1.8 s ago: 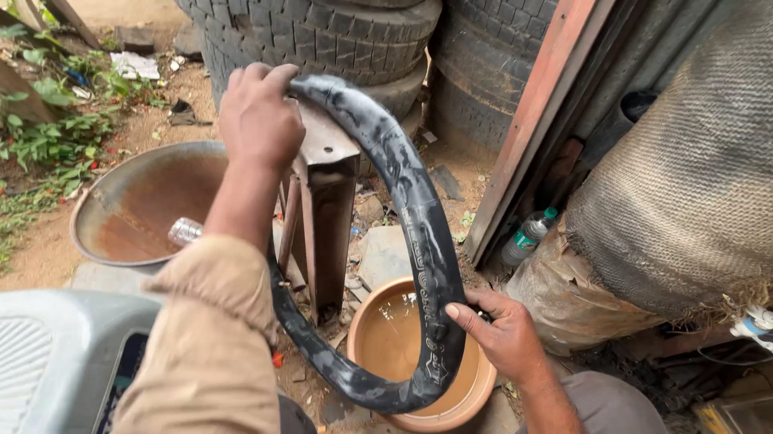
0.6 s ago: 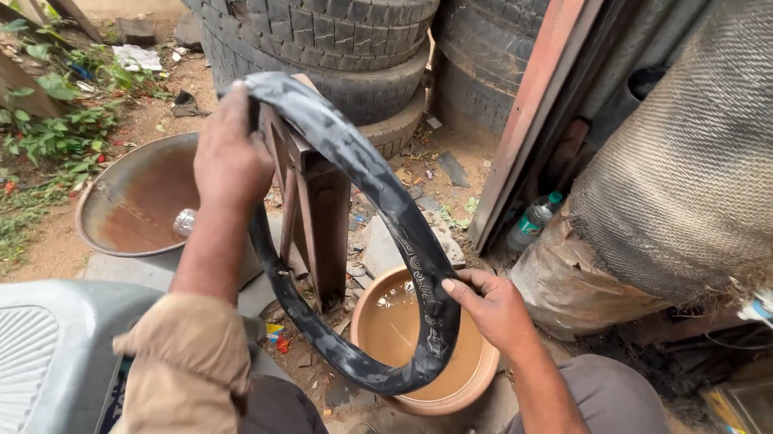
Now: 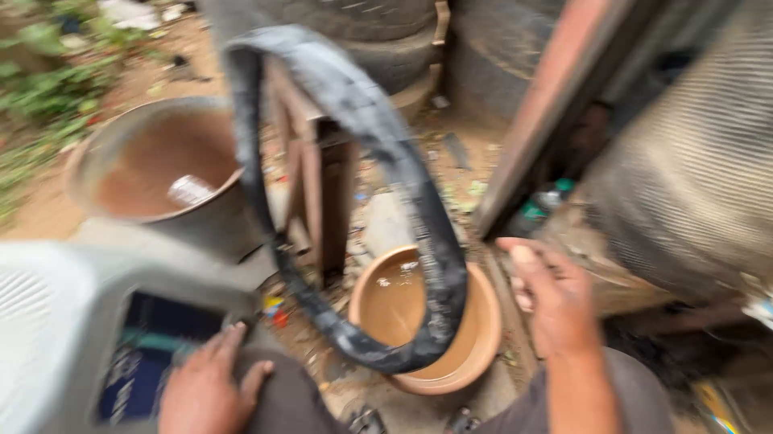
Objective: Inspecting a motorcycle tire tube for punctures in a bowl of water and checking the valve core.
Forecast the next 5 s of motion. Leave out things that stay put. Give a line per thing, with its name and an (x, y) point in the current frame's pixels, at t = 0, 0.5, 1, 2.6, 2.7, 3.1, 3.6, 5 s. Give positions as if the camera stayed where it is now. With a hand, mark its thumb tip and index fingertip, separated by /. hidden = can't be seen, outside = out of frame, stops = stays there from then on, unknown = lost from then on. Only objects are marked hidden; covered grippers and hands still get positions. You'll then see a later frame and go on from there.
black rubber inner tube: (417, 193) (374, 58) (146, 93) hidden (296, 181) (455, 138) (476, 138) (473, 164)
left hand: (265, 366)/(236, 320) outside outside unknown
right hand: (520, 254)/(508, 245) (410, 222)/(405, 213) (259, 317)/(254, 311) unknown

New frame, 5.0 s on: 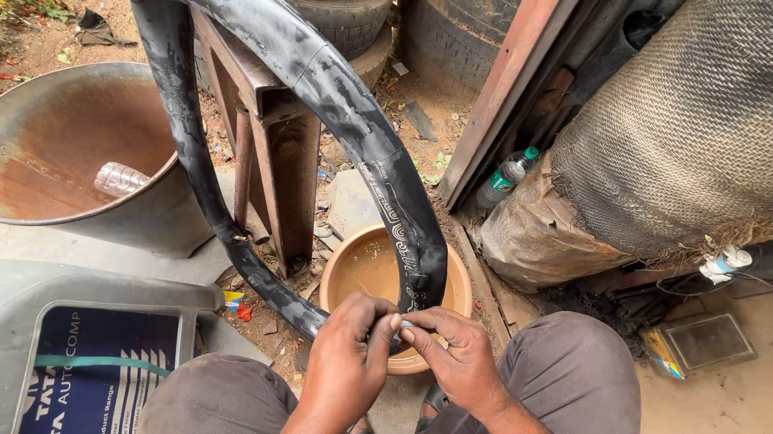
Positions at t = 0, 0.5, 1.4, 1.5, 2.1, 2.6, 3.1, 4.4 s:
small white pointed stick: (401, 324) (436, 294) (439, 273) (436, 273) (436, 268) (450, 288) (411, 314) (408, 318)
left hand: (394, 319)/(390, 314) (353, 286)/(355, 284) (363, 290)/(365, 286) (361, 290)/(363, 285) (362, 288)/(363, 284) (361, 291)/(364, 283) (376, 307)/(384, 298) (392, 310)/(393, 313)
right hand: (409, 331)/(403, 321) (442, 311)/(432, 291) (444, 280)/(443, 271) (440, 280)/(441, 272) (440, 276)/(440, 267) (465, 297)/(453, 286) (426, 322)/(416, 311) (420, 324)/(410, 319)

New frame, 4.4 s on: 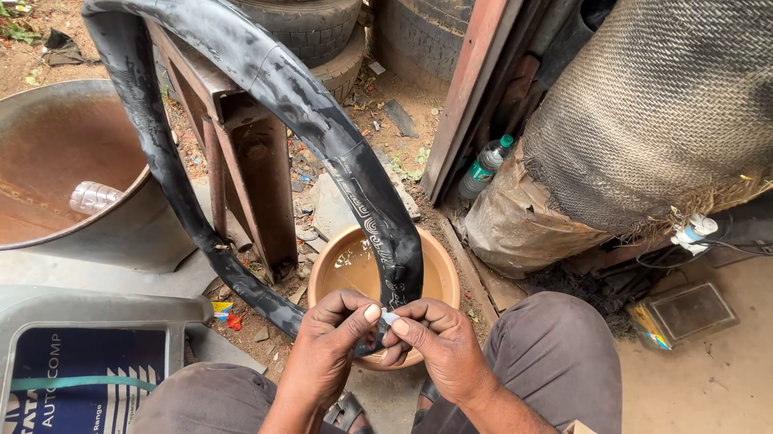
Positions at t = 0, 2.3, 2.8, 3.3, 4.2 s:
black rubber inner tube: (348, 157) (349, 126) stops
right hand: (402, 323)/(393, 318) (633, 299)/(632, 298) (646, 255)/(617, 280) (392, 400)/(396, 375) (361, 367)/(367, 352)

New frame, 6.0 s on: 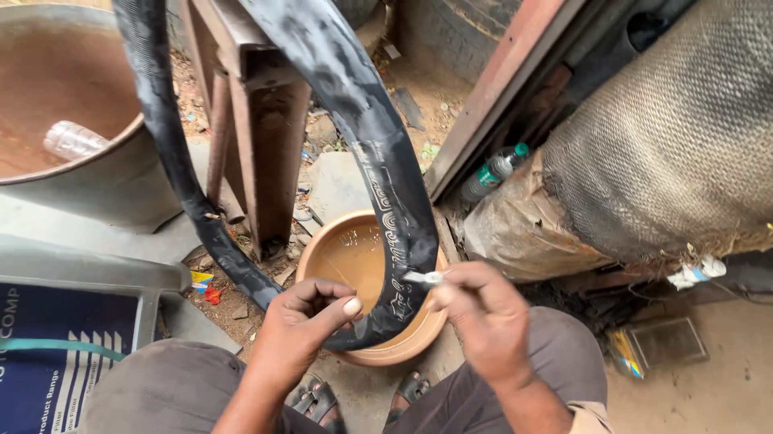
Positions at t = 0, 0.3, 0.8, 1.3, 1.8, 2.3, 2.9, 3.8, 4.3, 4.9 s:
black rubber inner tube: (382, 139) (369, 146) (366, 145) (378, 138) (379, 140) (379, 138) (382, 135) (383, 135) (380, 134) (386, 136)
metal valve core tool: (428, 278) (449, 268) (440, 275) (432, 282) (427, 282) (424, 284) (429, 278) (425, 279) stops
left hand: (351, 302)/(353, 299) (403, 299)/(364, 291) (405, 292)/(378, 298) (403, 293)/(380, 299) (403, 297)/(382, 299) (402, 296)/(382, 300) (408, 293)/(382, 296) stops
right hand: (441, 297)/(439, 288) (461, 277)/(460, 263) (454, 285)/(451, 271) (445, 291)/(444, 281) (441, 292)/(439, 281) stops

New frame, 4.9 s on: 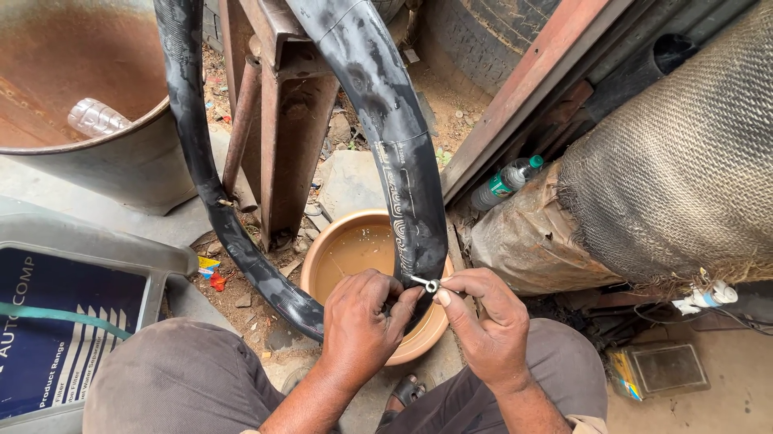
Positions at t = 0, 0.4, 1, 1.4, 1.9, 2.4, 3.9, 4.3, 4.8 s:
black rubber inner tube: (403, 140) (404, 142) (397, 142) (399, 141) (400, 142) (399, 142) (450, 140) (436, 142) (430, 134)
left hand: (418, 297)/(395, 300) (419, 299)/(395, 303) (417, 298)/(393, 304) (417, 298)/(394, 303) (418, 300)/(394, 303) (417, 299)/(393, 303) (362, 281)/(340, 258) stops
right hand: (445, 296)/(446, 287) (447, 298)/(449, 290) (447, 296)/(449, 290) (448, 296)/(449, 290) (444, 299)/(444, 292) (448, 298)/(450, 292) (423, 287)/(430, 274) (431, 267)/(439, 257) (446, 278)/(449, 278)

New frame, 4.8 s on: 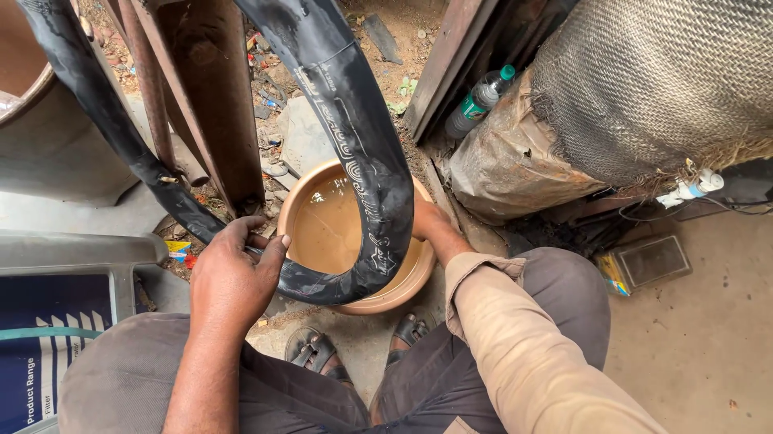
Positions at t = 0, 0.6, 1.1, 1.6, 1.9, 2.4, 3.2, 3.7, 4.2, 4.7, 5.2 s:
black rubber inner tube: (329, 63) (313, 64) (311, 61) (327, 67) (317, 78) (312, 82) (313, 82) (310, 89) (311, 110) (310, 128) (317, 134)
metal valve core tool: hidden hidden hidden (450, 147) (457, 154) (451, 155) (442, 183) (465, 177) (461, 198) (467, 186) (461, 191)
left hand: (284, 241)/(259, 221) (283, 244)/(256, 228) (281, 243)/(257, 226) (292, 243)/(269, 223) (301, 247)/(280, 228) (299, 244)/(283, 229) (310, 247)/(302, 234) (310, 249)/(304, 239) (340, 276)/(319, 219) (355, 329)/(346, 276) (352, 315)/(345, 264)
right hand: (409, 224)/(413, 224) (391, 238)/(396, 230) (392, 171)/(395, 165) (462, 152)/(461, 150) (470, 153)/(469, 148) (475, 156)/(471, 147) (463, 192)/(460, 174) (485, 174)/(475, 162) (480, 190)/(469, 175) (487, 174)/(472, 161) (480, 180)/(467, 167)

